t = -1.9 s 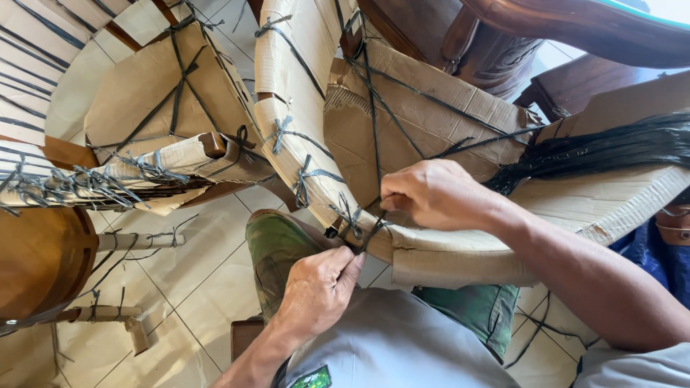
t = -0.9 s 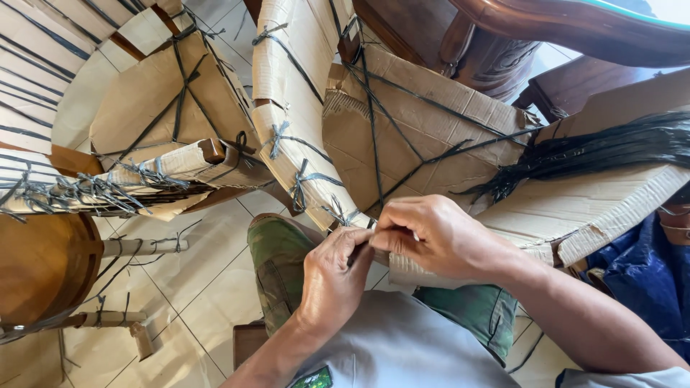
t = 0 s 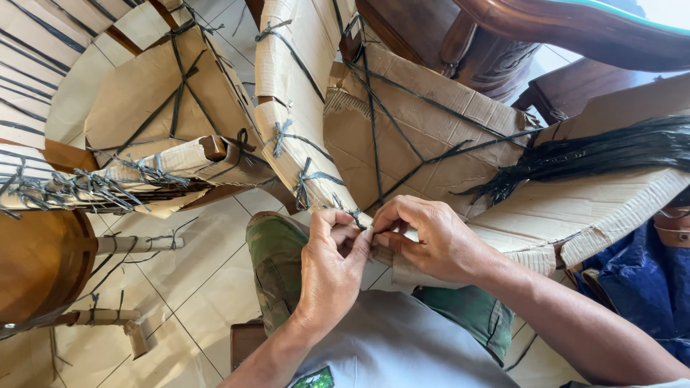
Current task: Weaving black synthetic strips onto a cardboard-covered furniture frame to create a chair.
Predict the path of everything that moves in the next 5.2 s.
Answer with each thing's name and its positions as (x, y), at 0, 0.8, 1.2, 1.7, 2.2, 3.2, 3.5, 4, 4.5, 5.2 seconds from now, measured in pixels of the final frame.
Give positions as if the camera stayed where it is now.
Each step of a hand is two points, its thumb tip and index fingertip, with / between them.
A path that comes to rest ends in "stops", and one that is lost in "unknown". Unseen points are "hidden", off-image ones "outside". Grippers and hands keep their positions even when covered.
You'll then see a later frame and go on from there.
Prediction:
left hand: (369, 237)/(349, 221) (373, 251)/(345, 217) (366, 251)/(346, 221) (368, 252)/(358, 228) (364, 248)/(354, 229) (371, 249)/(368, 242) (372, 251)/(367, 240) (372, 252)/(368, 242) (368, 259)/(369, 252) (378, 237)/(379, 233)
right hand: (383, 244)/(383, 231) (384, 235)/(376, 226) (384, 251)/(365, 226) (386, 241)/(379, 233) (382, 237)/(378, 233) (382, 237)/(380, 240) (382, 237)/(380, 240) (383, 240)/(380, 241) (390, 232)/(394, 232) (394, 231)/(393, 231)

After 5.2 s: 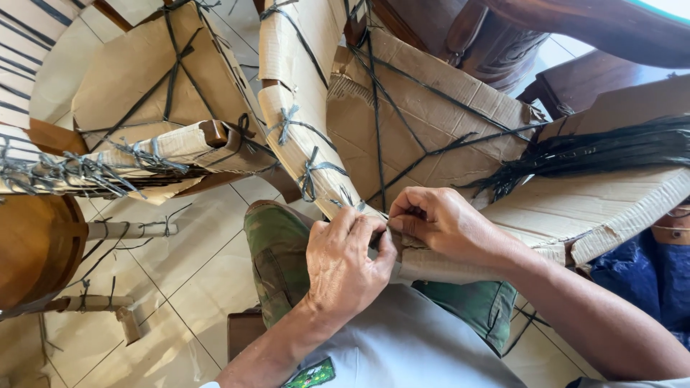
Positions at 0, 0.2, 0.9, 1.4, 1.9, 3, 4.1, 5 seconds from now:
left hand: (384, 231)/(384, 228) (384, 234)/(382, 227) (379, 235)/(382, 214) (376, 230)/(380, 226) (375, 231)/(378, 229) (376, 233)/(379, 229) (366, 242)/(373, 220) (380, 230)/(378, 220)

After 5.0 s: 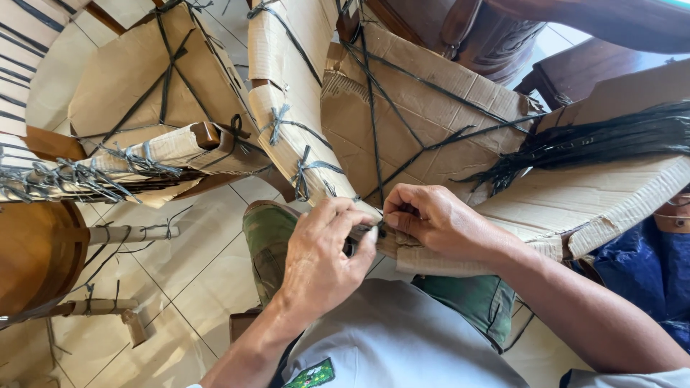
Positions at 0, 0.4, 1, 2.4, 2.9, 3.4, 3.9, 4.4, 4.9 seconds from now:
black synthetic strip: (381, 228) (376, 230) (369, 240) hidden hidden hidden (429, 241) stops
black synthetic strip: hidden hidden hidden hidden hidden hidden hidden (686, 213) outside
left hand: (375, 232)/(373, 223) (374, 241)/(370, 235) (366, 254)/(364, 251) (515, 160)/(529, 149) (509, 157)/(523, 150) (518, 155)/(524, 152) (528, 141)/(510, 149) (535, 145)/(518, 155) (531, 145)/(515, 155)
right hand: (387, 223)/(396, 226) (397, 225)/(390, 221) (387, 232)/(385, 231) (418, 218)/(421, 216) (424, 218)/(425, 212) (425, 224)/(432, 219) (496, 201)/(500, 195) (688, 230)/outside outside

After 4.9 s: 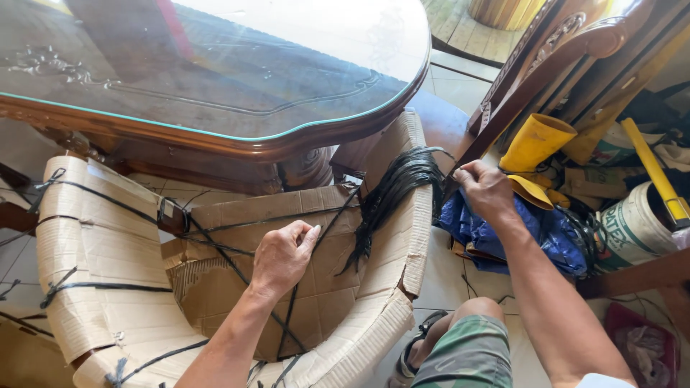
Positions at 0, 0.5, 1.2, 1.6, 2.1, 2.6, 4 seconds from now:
black synthetic strip: (444, 157) (324, 236) (325, 225) (314, 233) (319, 239) (322, 244) (327, 238)
left hand: (316, 232)/(316, 241) (311, 213)/(347, 222) (332, 251)/(335, 263) (325, 252)/(343, 238) (311, 226)/(314, 244) (329, 255)/(321, 270) (324, 244)/(324, 246)
right hand: (457, 174)/(458, 172) (347, 247)/(336, 253) (338, 247)/(323, 215) (331, 237)/(328, 240) (323, 240)/(322, 217) (329, 246)/(326, 246) (332, 226)/(330, 227)

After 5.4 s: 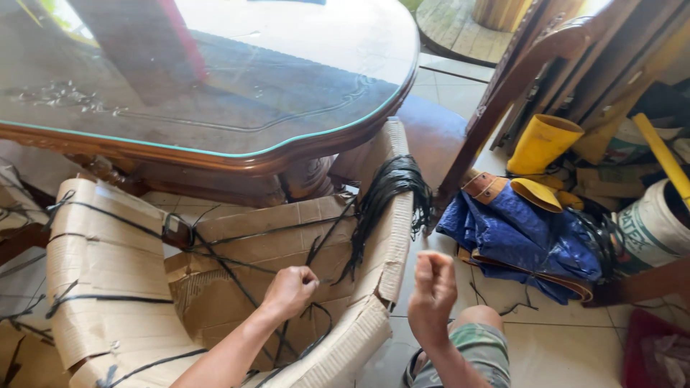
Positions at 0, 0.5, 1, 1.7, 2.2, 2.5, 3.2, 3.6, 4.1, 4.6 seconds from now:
black synthetic strip: (318, 315) (323, 315) (321, 329) (312, 325) (261, 326) (228, 331) outside (253, 359) (285, 360) outside
left hand: (314, 284)/(315, 287) (322, 321)/(320, 321) (325, 330)/(329, 327) (298, 309)/(298, 312) (264, 276)/(267, 281) (186, 286)/(193, 291) outside (248, 342)/(254, 341) (281, 347)/(288, 351) outside
right hand: (423, 263)/(417, 258) (355, 323)/(349, 316) outside/(335, 387) (346, 383)/(351, 387) outside outside outside outside outside outside

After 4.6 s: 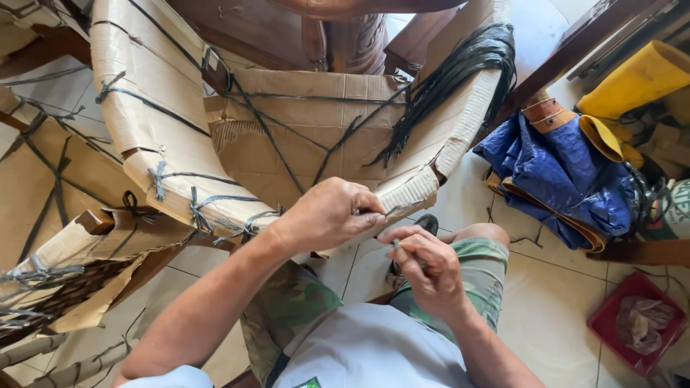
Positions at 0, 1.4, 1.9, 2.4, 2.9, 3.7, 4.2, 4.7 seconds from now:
black synthetic strip: (388, 221) (365, 217) (361, 219) (369, 213) (374, 213) (372, 216) (369, 213) (347, 216)
left hand: (375, 222)/(381, 216) (378, 194)/(369, 208) (365, 195)/(358, 196) (365, 212)/(363, 217) (381, 207)/(368, 211) (363, 197)/(352, 198) (350, 194)/(340, 199) (338, 200)/(329, 204)
right hand: (398, 256)/(397, 259) (367, 226)/(367, 209) (370, 228)/(363, 230) (378, 217)/(370, 221) (381, 213)/(372, 220) (381, 222)/(376, 227) (387, 245)/(384, 246) (351, 253)/(348, 249)

